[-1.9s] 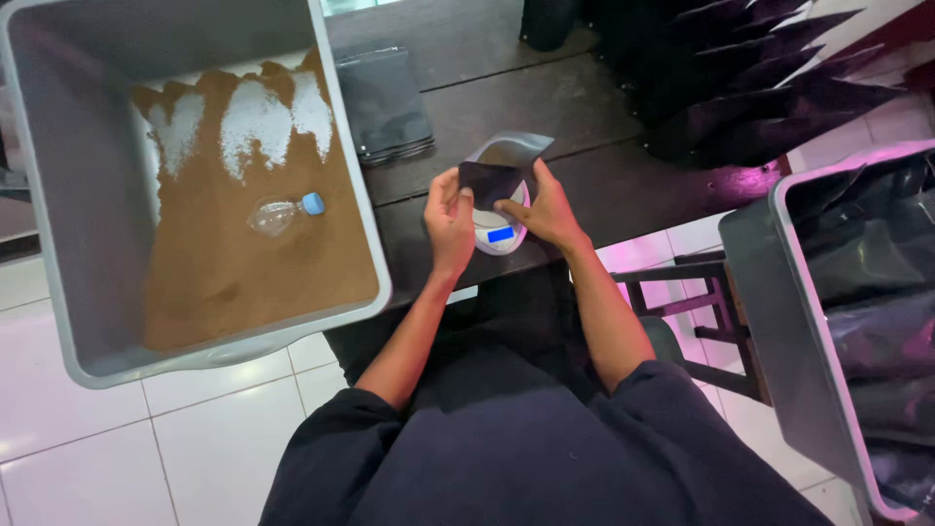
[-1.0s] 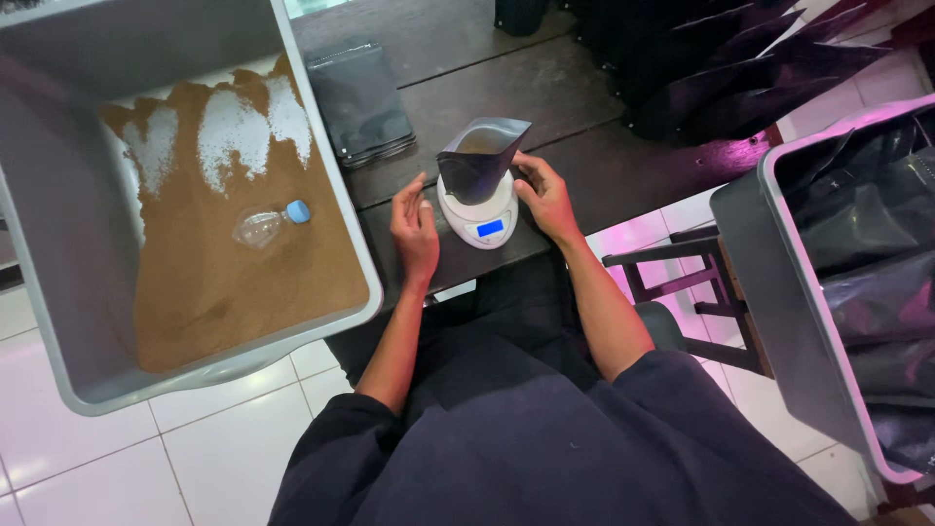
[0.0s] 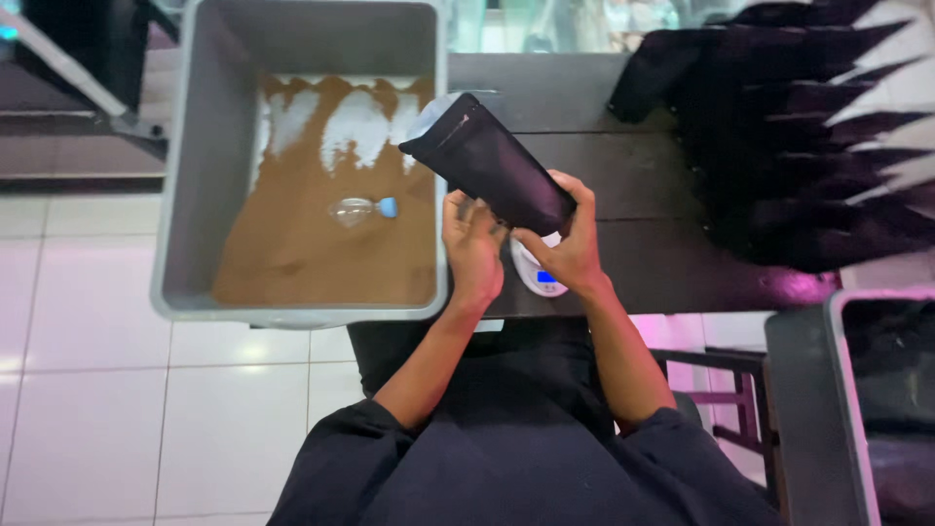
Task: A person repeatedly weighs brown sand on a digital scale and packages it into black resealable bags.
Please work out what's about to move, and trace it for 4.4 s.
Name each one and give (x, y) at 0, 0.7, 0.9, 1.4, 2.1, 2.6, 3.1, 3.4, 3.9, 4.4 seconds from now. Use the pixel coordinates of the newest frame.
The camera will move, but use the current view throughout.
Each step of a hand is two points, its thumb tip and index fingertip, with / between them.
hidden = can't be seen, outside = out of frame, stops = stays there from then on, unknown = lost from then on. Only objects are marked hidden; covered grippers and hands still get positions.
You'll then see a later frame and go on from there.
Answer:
black resealable pouch: (489, 165) (425, 164) (426, 165) (456, 148) (564, 198) (560, 212) (561, 215) (561, 215) (561, 216) (553, 210)
left hand: (485, 203)/(477, 191) (448, 200)/(427, 185) (448, 199)/(426, 184) (460, 193)/(435, 174) (527, 206)/(532, 195) (516, 224)/(518, 204) (500, 226)/(498, 212) (517, 230)/(515, 213) (529, 213)/(529, 210) (514, 208)/(516, 208)
right hand: (514, 233)/(561, 179) (459, 203)/(473, 140) (461, 201)/(474, 140) (499, 204)/(530, 160) (543, 241)/(565, 198) (595, 232)/(596, 198) (592, 232)/(593, 208) (590, 236)/(598, 213) (575, 221)/(579, 221) (577, 220)/(584, 224)

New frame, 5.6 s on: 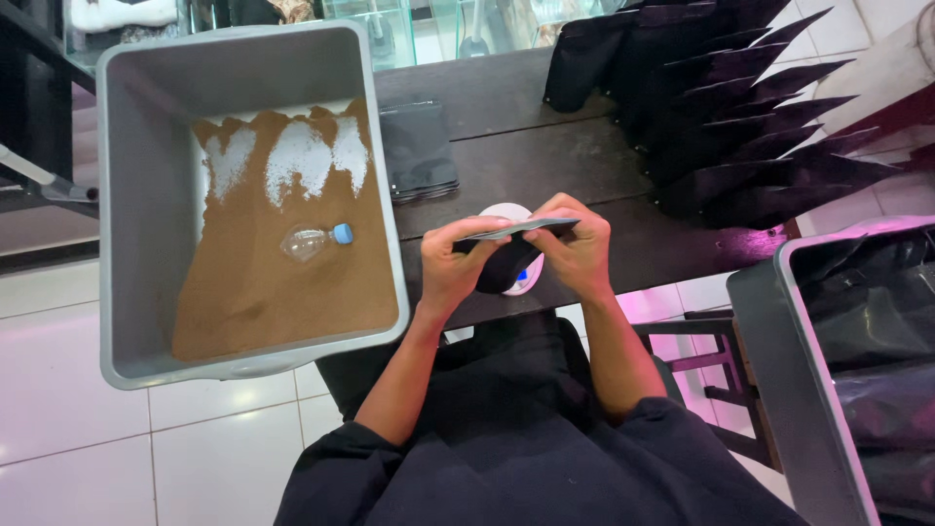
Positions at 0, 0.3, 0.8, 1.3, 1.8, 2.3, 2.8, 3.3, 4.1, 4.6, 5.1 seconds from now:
black resealable pouch: (510, 250) (511, 253) (517, 253) (524, 261) (533, 264) (546, 268) (534, 243) (533, 244) (532, 242) (536, 242) (543, 243)
left hand: (512, 232)/(507, 227) (521, 231)/(514, 229) (514, 231)/(513, 227) (508, 233)/(520, 226) (523, 231)/(523, 229) (559, 242)/(558, 240) (544, 231)/(541, 225) (541, 229)/(543, 228) (527, 231)/(524, 226) (530, 233)/(534, 224) (528, 239)/(527, 214)
right hand: (519, 229)/(525, 225) (515, 232)/(523, 225) (530, 231)/(536, 227) (548, 237)/(553, 236) (569, 237)/(566, 238) (559, 241)/(566, 235) (542, 236)/(549, 216) (535, 236)/(543, 231) (556, 234)/(561, 226) (562, 234)/(565, 230) (559, 252)/(574, 212)

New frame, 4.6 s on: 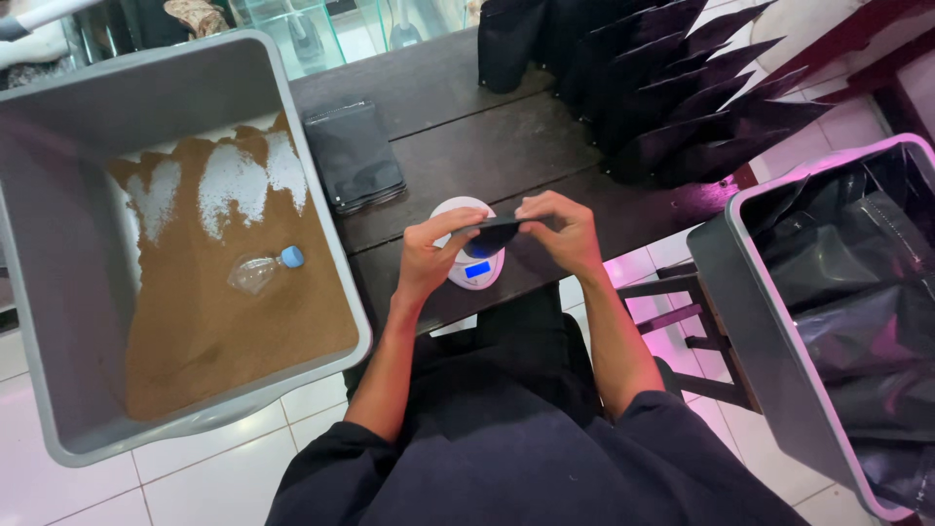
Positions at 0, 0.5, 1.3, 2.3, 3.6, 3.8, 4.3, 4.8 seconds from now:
black resealable pouch: (491, 235) (498, 235) (511, 202) (529, 107) (528, 64) (530, 61) (530, 49) (538, 55)
left hand: (481, 228)/(484, 219) (482, 234)/(476, 209) (510, 218)/(497, 177) (527, 133)/(506, 108) (528, 99)/(497, 71) (532, 93)/(470, 40) (543, 76)/(480, 13) (560, 103)/(508, 60)
right hand: (515, 224)/(518, 218) (516, 242)/(524, 199) (513, 222)/(522, 188) (542, 157)/(551, 135) (552, 152)/(549, 138) stops

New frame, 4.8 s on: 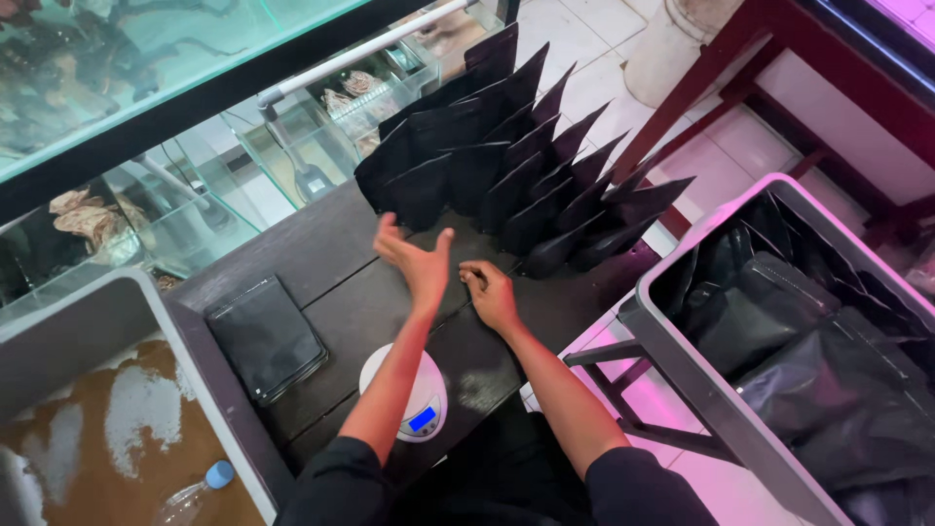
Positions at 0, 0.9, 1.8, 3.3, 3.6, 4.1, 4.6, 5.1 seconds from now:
black resealable pouch: (266, 338) (266, 338) (266, 338) (249, 338) (279, 365) (375, 379) (353, 406) (350, 442)
left hand: (452, 234)/(389, 213) (499, 214)/(480, 186) (518, 237)/(510, 221) (314, 423)/(304, 415) (310, 423)/(280, 411) (298, 436)/(249, 418) (329, 461)/(312, 450) (377, 504)/(354, 475)
right hand: (467, 271)/(459, 263) (474, 276)/(469, 274) (472, 280)/(467, 270) (269, 388)/(260, 375) (266, 366)/(269, 362) (428, 349)/(412, 354) (388, 464)/(383, 428) outside/(366, 481)

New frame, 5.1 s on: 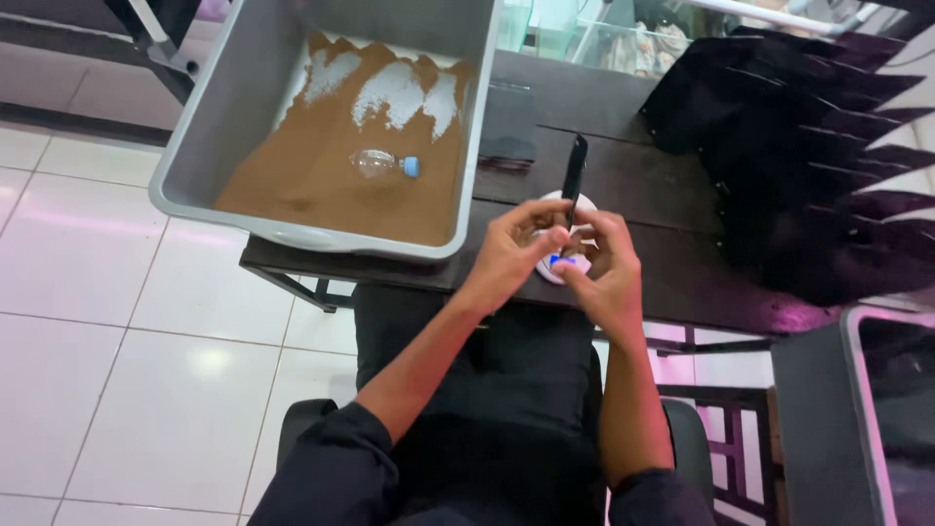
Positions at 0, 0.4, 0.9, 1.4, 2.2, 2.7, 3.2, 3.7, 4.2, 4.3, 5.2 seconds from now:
black resealable pouch: (573, 187) (555, 169) (558, 161) (590, 156) (604, 169) (581, 182) (574, 206) (525, 216) (407, 106) (335, 78) (255, 87)
left hand: (573, 232)/(571, 202) (573, 217)/(573, 182) (606, 210)/(598, 208) (607, 199)/(583, 218) (572, 180)/(560, 136) (526, 149)/(510, 125) (497, 190)/(492, 182) (444, 211)/(442, 144) (418, 148)/(405, 60) (350, 121)/(306, 41) (289, 104)/(185, 51)
right hand: (551, 260)/(579, 210) (583, 221)/(585, 204) (612, 214)/(605, 212) (644, 216)/(621, 227) (611, 249)/(626, 197) (608, 265)/(610, 220) (630, 231)/(611, 232) (573, 263)/(573, 254) (463, 141)/(458, 99) (433, 73)/(430, 45) (400, 186)/(388, 153)

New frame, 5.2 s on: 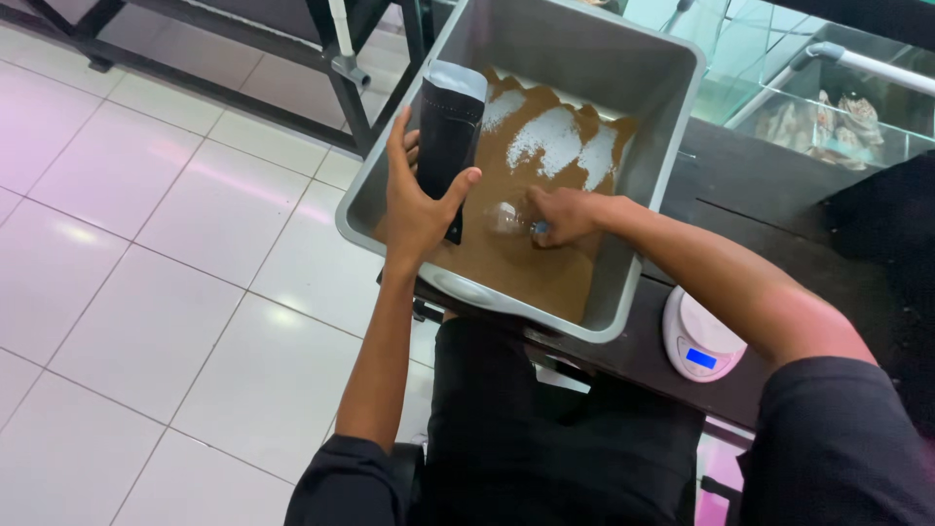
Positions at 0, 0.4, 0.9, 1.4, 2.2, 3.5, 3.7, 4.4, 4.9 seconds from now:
black resealable pouch: (447, 143) (447, 144) (451, 141) (487, 168) (489, 162) (491, 165) (468, 157) (477, 160) (483, 167)
clear bottle scoop with blue cap: (516, 221) (544, 193) (491, 239) (593, 157) (596, 120) (535, 133) (548, 140) (584, 159) (524, 136)
left hand: (479, 170)/(400, 106) (478, 171)/(406, 110) (482, 174)/(406, 104) (500, 218)/(461, 134) (497, 208)/(464, 134) (500, 214)/(465, 139) (487, 193)/(435, 128) (493, 205)/(443, 129) (497, 215)/(455, 138)
right hand: (540, 243)/(532, 205) (568, 201)/(557, 174) (501, 254)/(480, 235) (622, 163)/(621, 131) (634, 122)/(609, 96) (571, 130)/(557, 123) (590, 122)/(573, 113) (594, 179)/(590, 142) (544, 155)/(541, 121)

